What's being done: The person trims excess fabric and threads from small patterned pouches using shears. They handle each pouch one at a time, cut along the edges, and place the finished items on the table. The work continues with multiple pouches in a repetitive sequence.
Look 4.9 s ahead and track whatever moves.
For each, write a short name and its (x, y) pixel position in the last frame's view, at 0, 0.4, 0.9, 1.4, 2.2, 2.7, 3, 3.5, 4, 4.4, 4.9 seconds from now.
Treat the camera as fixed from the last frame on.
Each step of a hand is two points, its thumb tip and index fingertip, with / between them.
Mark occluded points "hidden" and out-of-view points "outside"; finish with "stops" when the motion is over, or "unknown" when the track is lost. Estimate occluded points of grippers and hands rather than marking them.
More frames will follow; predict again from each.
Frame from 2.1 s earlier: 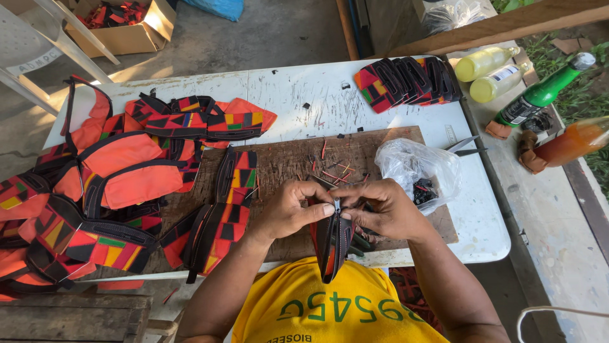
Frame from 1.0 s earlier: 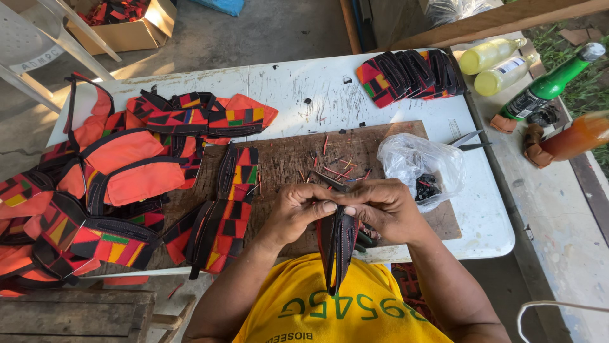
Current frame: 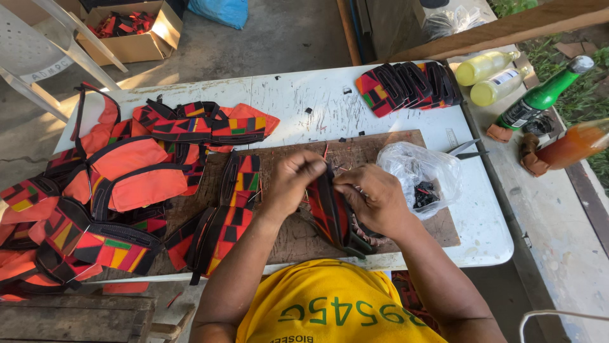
multicolored patterned zipper pouch: (328, 208) (311, 168) (312, 171) (346, 225) (345, 204) (340, 204) (336, 210) (332, 208) (328, 202) stops
left hand: (319, 161)/(323, 161) (296, 125)/(301, 125) (295, 131)/(301, 132) (351, 182)/(353, 181) (347, 213)/(344, 197) (336, 204)/(332, 195) (331, 200)/(332, 200) (335, 208)/(329, 199) (320, 189)/(320, 199) (330, 214)/(332, 195) (326, 194)/(328, 193)
right hand: (341, 192)/(342, 184) (333, 206)/(333, 196) (327, 208)/(328, 198) (356, 211)/(355, 198) (350, 201)/(351, 198) (343, 196)/(344, 196) (341, 200)/(342, 199) (338, 206)/(336, 214) (318, 208)/(318, 211) (335, 202)/(330, 209) (331, 196)/(330, 205)

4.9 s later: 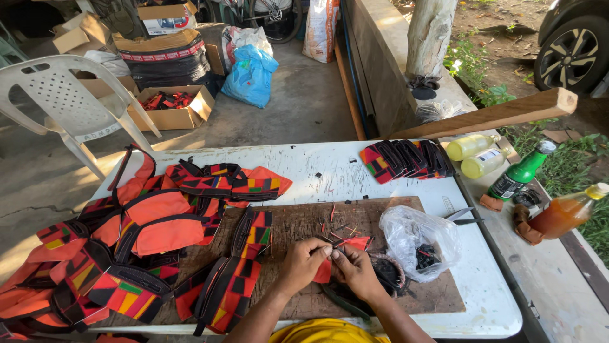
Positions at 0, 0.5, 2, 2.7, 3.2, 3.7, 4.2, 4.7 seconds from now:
multicolored patterned zipper pouch: (335, 256) (335, 256) (350, 247) (353, 203) (326, 195) (324, 199) (351, 215) (349, 215)
left hand: (330, 249)/(332, 248) (331, 251)/(332, 248) (350, 231)/(345, 220) (326, 209)/(321, 205) (301, 207)/(300, 200) (301, 210)/(299, 200) (335, 213)/(333, 205) (335, 209)/(330, 207)
right hand: (335, 253)/(334, 262) (332, 254)/(333, 261) (352, 238)/(349, 230) (361, 219)/(363, 203) (344, 230)/(349, 223) (349, 223)/(352, 225) (341, 237)/(336, 228) (337, 241)/(332, 232)

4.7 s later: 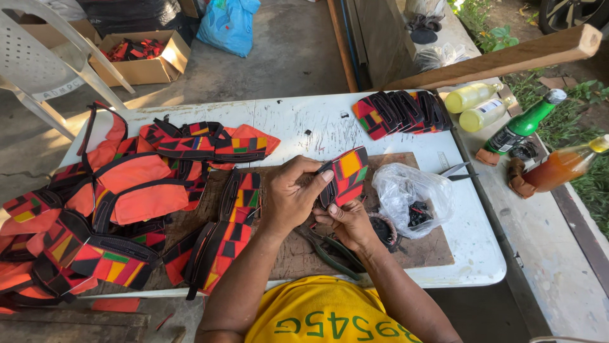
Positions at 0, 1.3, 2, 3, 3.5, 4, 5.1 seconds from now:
multicolored patterned zipper pouch: (343, 177) (300, 183) (313, 193) (316, 213) (294, 154) (283, 142) (276, 172)
green-handled pliers: (328, 252) (400, 204) (355, 191) (373, 202) (393, 173) (336, 205) (315, 237)
left hand: (328, 173)/(322, 171) (287, 184)/(282, 179) (313, 198)/(317, 179) (298, 215)/(301, 199) (300, 162)/(297, 146) (289, 151)/(283, 139) (283, 187)/(276, 171)
right hand: (330, 204)/(324, 195) (381, 234)/(382, 231) (392, 205)/(381, 190) (400, 208)/(390, 198) (410, 205)/(394, 183) (350, 237)/(343, 221) (326, 261)/(322, 246)

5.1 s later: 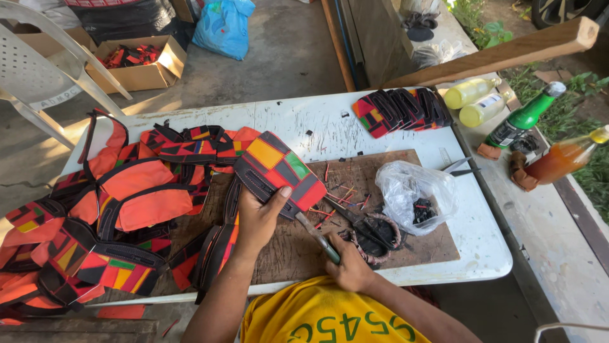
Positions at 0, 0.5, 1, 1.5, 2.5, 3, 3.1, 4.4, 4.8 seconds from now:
multicolored patterned zipper pouch: (280, 175) (242, 159) (276, 176) (276, 175) (327, 213) (321, 189) (320, 187) (326, 206) (334, 186)
green-handled pliers: (321, 239) (313, 240) (329, 252) stops
large shears with wrapped handles: (363, 227) (363, 227) (359, 226) (380, 196) (383, 183) (379, 190) (373, 195) (385, 174) (379, 166)
left hand: (287, 189)/(280, 174) (238, 163)/(232, 151) (273, 172)/(271, 161) (262, 169)/(261, 158) (326, 204)/(327, 197) (301, 186)/(299, 180) (301, 177)/(298, 173) (325, 189)/(327, 186) (328, 174)/(324, 166)
right hand: (330, 263)/(327, 249) (327, 263)/(327, 228) (375, 249)/(378, 228) (361, 218)/(372, 209) (352, 202)/(365, 192) (352, 209)/(361, 197) (345, 214)/(352, 200) (353, 196)/(366, 183) (349, 182)/(365, 177)

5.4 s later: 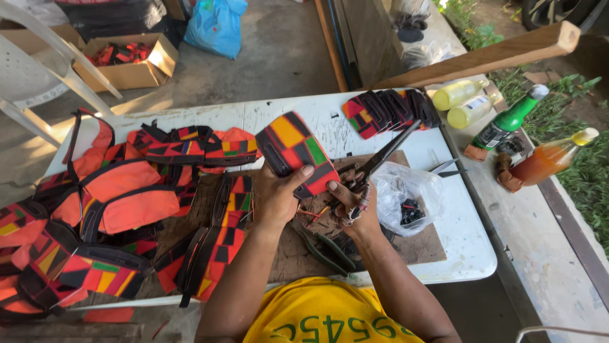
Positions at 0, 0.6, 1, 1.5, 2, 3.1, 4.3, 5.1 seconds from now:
multicolored patterned zipper pouch: (296, 154) (278, 141) (275, 139) (277, 141) (277, 148) (289, 174) (299, 196) (314, 226)
large shears with wrapped handles: (367, 173) (357, 187) (330, 209) (330, 213) (328, 216) (329, 215) (365, 179) (343, 217)
left hand: (308, 170)/(300, 154) (295, 164)/(282, 135) (292, 157)/(274, 131) (294, 160)/(278, 133) (286, 154)/(273, 125) (295, 174)/(287, 148) (301, 190)/(298, 177) (302, 202)/(306, 195)
right hand: (332, 183)/(347, 180) (329, 199)/(338, 202) (310, 215)/(316, 212) (312, 218)/(321, 221) (315, 226)/(318, 230) (313, 220)/(308, 207) (330, 197)/(342, 192) (345, 227)/(353, 204)

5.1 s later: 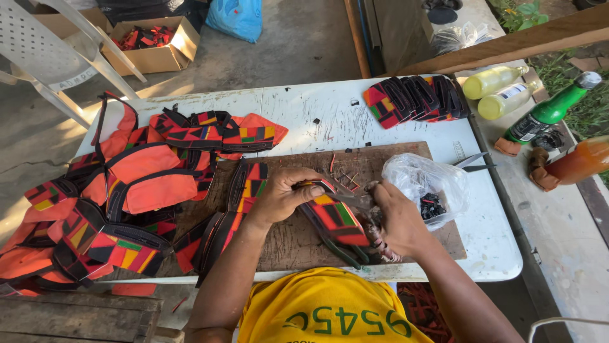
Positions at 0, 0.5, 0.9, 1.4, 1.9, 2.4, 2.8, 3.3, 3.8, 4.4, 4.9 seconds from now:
multicolored patterned zipper pouch: (332, 216) (332, 213) (332, 219) (329, 214) (331, 206) (338, 189) (333, 178) (336, 154) (374, 98) stops
large shears with wrapped handles: (363, 208) (363, 209) (359, 206) (367, 198) (387, 172) (401, 163) (403, 166) (385, 150) (414, 156) (360, 212) (359, 210)
small black zipper slider: (355, 102) (355, 102) (355, 102) (355, 102) (355, 102) (355, 102) (355, 102) (355, 102) (355, 102) (341, 138) (330, 167)
left hand: (320, 192)/(325, 184) (318, 193)/(321, 185) (324, 201)/(326, 193) (324, 194)/(326, 186) (334, 194)/(329, 162) (322, 222)/(322, 206) (316, 204)/(320, 197) (300, 174)/(292, 159) (271, 184)/(264, 177) (349, 110)/(350, 101) (322, 182)/(326, 181)
right hand: (364, 218)/(374, 194) (362, 219)/(372, 206) (360, 219)/(373, 200) (366, 205)/(378, 197) (351, 190)/(367, 183) (370, 171)/(383, 170) (372, 173)/(388, 173) (358, 162)/(368, 154) (408, 169)/(412, 166) (368, 230)/(374, 211) (367, 227)/(373, 210)

